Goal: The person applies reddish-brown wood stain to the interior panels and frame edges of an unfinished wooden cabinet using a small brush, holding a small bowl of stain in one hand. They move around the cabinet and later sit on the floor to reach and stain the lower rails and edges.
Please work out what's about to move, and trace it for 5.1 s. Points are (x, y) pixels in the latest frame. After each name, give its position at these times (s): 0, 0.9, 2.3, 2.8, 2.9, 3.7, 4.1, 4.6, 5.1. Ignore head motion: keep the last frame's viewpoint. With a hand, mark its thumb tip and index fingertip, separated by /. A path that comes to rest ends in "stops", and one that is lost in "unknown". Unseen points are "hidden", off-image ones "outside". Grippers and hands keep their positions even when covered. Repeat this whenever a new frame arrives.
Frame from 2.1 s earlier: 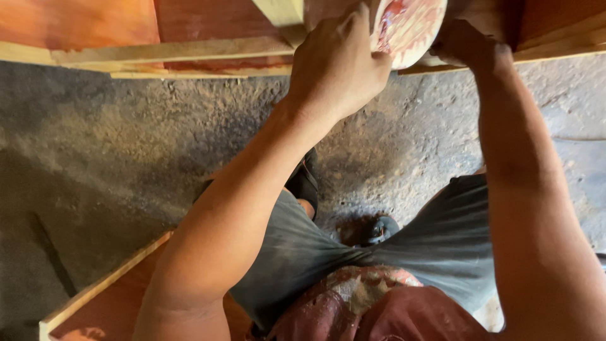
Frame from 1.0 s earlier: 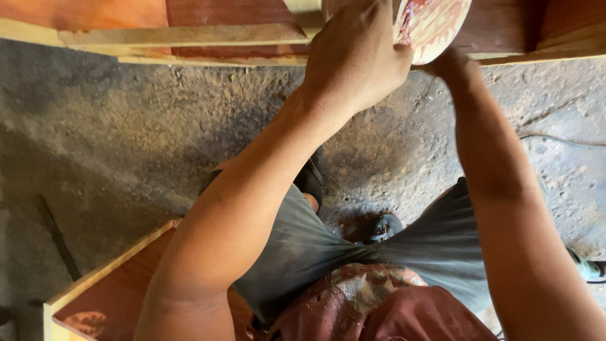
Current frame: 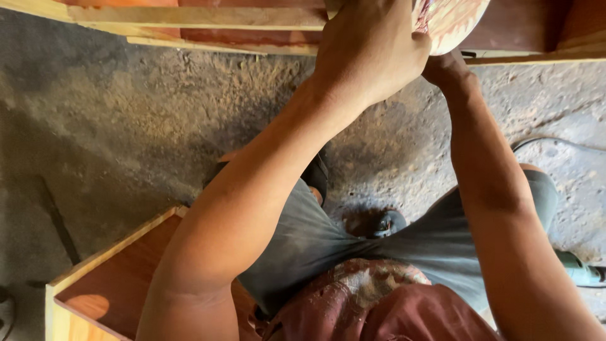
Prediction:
round wooden palette with reddish paste: (449, 12) (455, 9) (457, 12) (455, 13) (458, 15) (466, 14) (458, 11) (452, 12) outside
small dark-handled applicator: (453, 55) hidden (486, 39) (488, 35) (488, 36) (479, 43) (475, 47) (480, 51) (487, 56)
left hand: (411, 32)/outside (413, 31)/outside (408, 36)/outside (407, 36)/outside (409, 37)/outside (416, 36)/(409, 8) (404, 35)/(396, 13) (401, 37)/(393, 19) (434, 30)/outside
right hand: (400, 37)/(400, 13) (385, 41)/(394, 13) (432, 51)/(432, 20) (438, 46)/(443, 7) (425, 59)/(429, 8) (450, 44)/(452, 4) (457, 29)/outside (492, 16)/outside (500, 54)/(487, 39)

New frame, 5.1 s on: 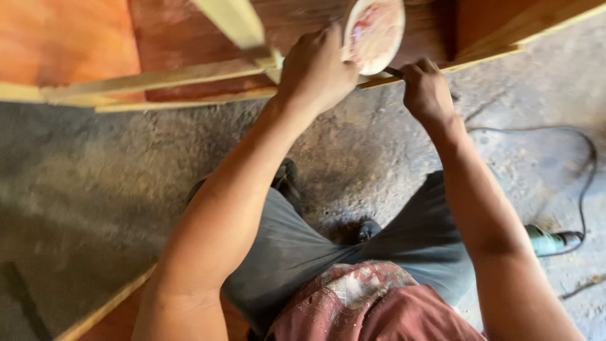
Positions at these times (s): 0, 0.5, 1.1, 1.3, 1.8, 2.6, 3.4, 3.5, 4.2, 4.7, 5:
round wooden palette with reddish paste: (373, 34) (394, 39) (417, 45) (425, 50) (437, 55) (438, 56) (434, 58) (435, 58) (429, 60) (434, 62) (445, 68)
small dark-handled applicator: (402, 76) (466, 77) (480, 71) (477, 82) (490, 81) (454, 91) (443, 89) (443, 91) (442, 88) (437, 91) (443, 93)
left hand: (348, 62)/(336, 40) (366, 63)/(355, 46) (389, 70)/(376, 55) (394, 72)/(382, 56) (406, 75)/(393, 61) (408, 72)/(398, 60) (402, 73)/(391, 63) (404, 72)/(393, 62) (397, 73)/(388, 64) (403, 74)/(392, 64) (413, 84)/(402, 74)
right hand: (411, 73)/(398, 63) (466, 89)/(471, 55) (480, 69)/(484, 72) (478, 80)/(481, 86) (487, 103)/(491, 84) (459, 92)/(455, 79) (445, 85)/(440, 79) (447, 85)/(443, 74) (447, 92)/(445, 76) (437, 99)/(430, 90) (435, 81)/(438, 83)

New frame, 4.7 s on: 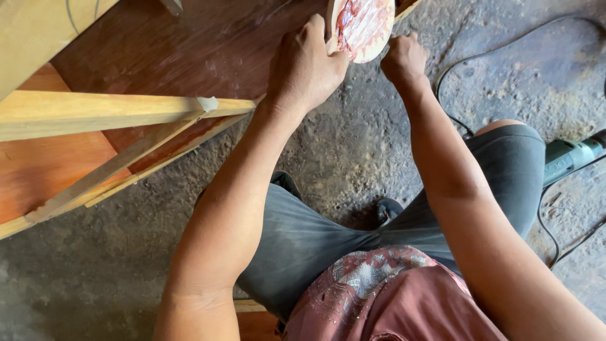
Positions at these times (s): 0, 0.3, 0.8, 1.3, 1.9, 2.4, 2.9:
round wooden palette with reddish paste: (361, 23) (375, 23) (394, 27) (394, 26) (376, 9) (375, 6) (384, 8)
small dark-handled applicator: (394, 40) (400, 40) (411, 41) (425, 42) (412, 44) (406, 25) hidden
left hand: (336, 49)/(321, 43) (351, 53)/(336, 49) (366, 56)/(349, 51) (365, 54)/(347, 51) (351, 45)/(333, 42) (347, 42)/(333, 40) (356, 41)/(343, 38)
right hand: (398, 48)/(386, 41) (385, 33)/(390, 32) (386, 38)/(390, 37) (427, 47)/(412, 22) (419, 47)/(408, 34) (407, 39)/(397, 16) (387, 27)/(389, 35)

